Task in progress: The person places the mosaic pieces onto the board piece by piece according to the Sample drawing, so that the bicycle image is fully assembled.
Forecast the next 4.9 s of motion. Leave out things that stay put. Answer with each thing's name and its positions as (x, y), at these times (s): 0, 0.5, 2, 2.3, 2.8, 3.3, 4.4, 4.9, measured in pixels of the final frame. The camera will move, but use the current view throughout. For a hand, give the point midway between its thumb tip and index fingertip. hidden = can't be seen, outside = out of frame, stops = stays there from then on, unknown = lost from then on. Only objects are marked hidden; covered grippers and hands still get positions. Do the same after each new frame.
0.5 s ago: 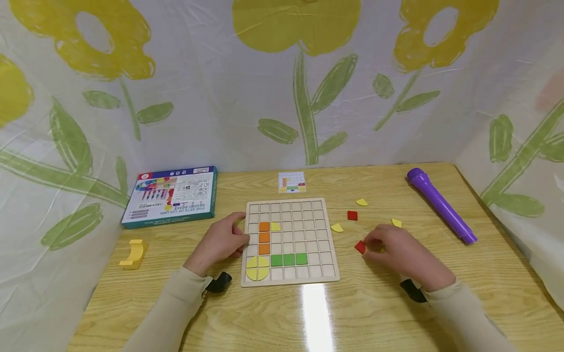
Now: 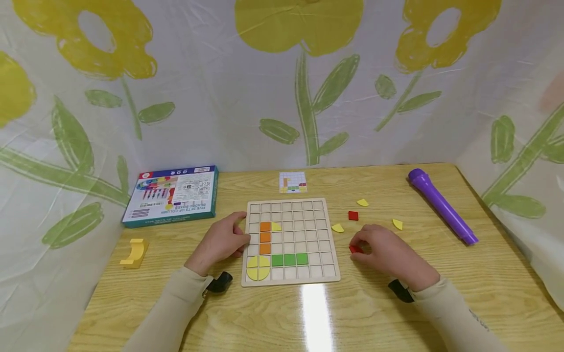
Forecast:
red quarter-circle mosaic piece: (355, 249) (357, 249) (313, 247) stops
right hand: (344, 251) (346, 250) (306, 248) (306, 249) (305, 248) (307, 248) (343, 216) (344, 218)

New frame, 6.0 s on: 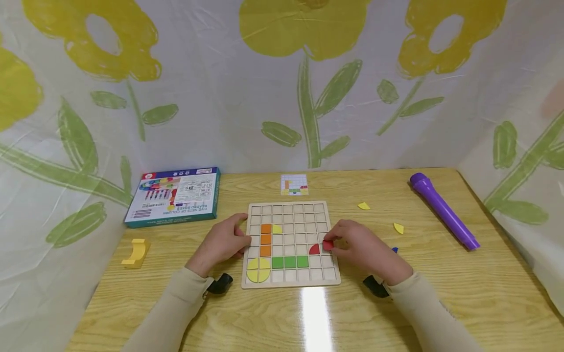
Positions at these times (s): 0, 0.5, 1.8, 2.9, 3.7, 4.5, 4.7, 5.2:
yellow quarter-circle mosaic piece: (386, 258) (386, 258) (386, 258) (386, 258) (386, 258) (379, 258) (371, 255) (325, 256)
right hand: (321, 245) (318, 246) (317, 248) (338, 229) (374, 254) (370, 257) (362, 255) (319, 256)

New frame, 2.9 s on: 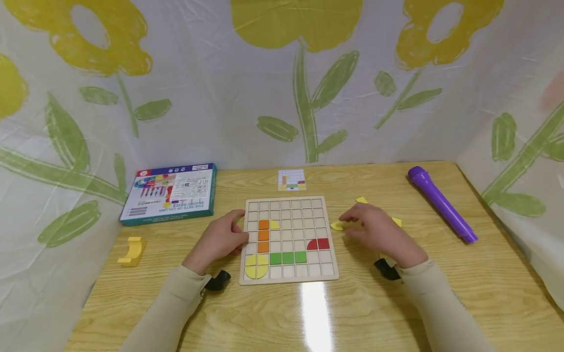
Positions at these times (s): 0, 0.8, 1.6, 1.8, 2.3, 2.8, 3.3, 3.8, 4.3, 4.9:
yellow quarter-circle mosaic piece: hidden (383, 255) (377, 253) (369, 250) (323, 252) (313, 256) stops
right hand: (336, 225) (372, 249) (368, 252) (360, 250) (317, 252) (308, 256) (309, 255) (309, 256) (309, 256) (313, 249)

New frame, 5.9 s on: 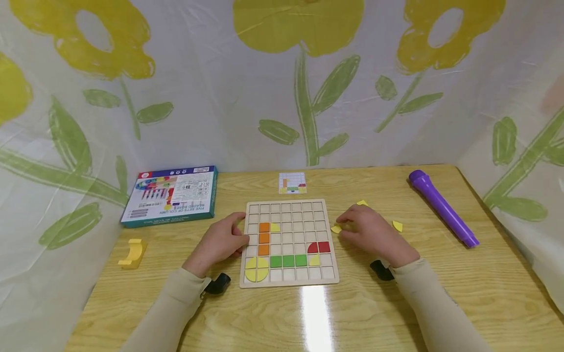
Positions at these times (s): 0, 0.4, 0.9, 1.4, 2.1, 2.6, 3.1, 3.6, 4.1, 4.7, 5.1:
yellow quarter-circle mosaic piece: (397, 226) (397, 226) (397, 226) (397, 225) (397, 223) (405, 229) (401, 232) (373, 228) (372, 232) (358, 235) (330, 251)
right hand: (332, 227) (359, 220) (384, 226) (387, 227) (380, 221) (392, 230) (390, 231) (364, 228) (364, 232) (347, 236) (322, 252)

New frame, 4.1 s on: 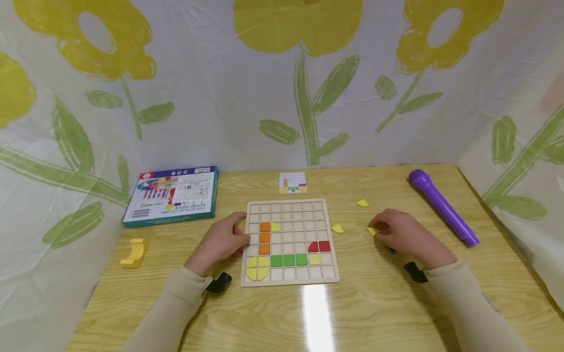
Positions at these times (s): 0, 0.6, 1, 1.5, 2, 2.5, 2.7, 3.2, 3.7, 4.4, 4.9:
yellow quarter-circle mosaic piece: (372, 231) (358, 234) (331, 250) (325, 255) stops
yellow quarter-circle mosaic piece: (337, 228) (337, 228) (337, 228) (337, 228) (337, 228) (337, 228) (337, 228) (337, 228) (337, 230) (340, 234) (322, 259)
right hand: (364, 231) (348, 235) (323, 251) (318, 257) (318, 258) (317, 258) (322, 248) (333, 229) (332, 230) (332, 235) (317, 259)

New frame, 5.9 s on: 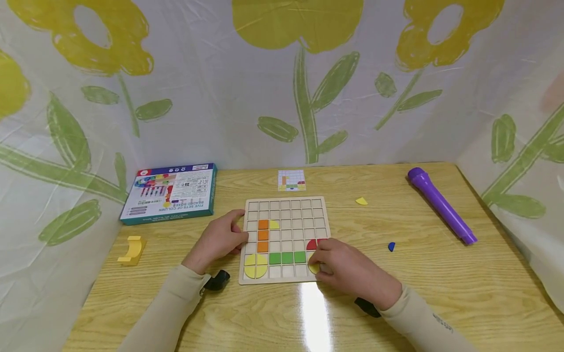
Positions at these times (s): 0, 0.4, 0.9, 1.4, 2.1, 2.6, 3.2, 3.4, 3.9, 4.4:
yellow quarter-circle mosaic piece: (361, 200) (361, 200) (361, 200) (361, 200) (361, 201) (357, 204) (347, 220) (340, 233) (325, 265) (326, 267)
right hand: (309, 268) (308, 268) (314, 258) (348, 217) (354, 202) (347, 205) (338, 221) (330, 234) (317, 265) (316, 268)

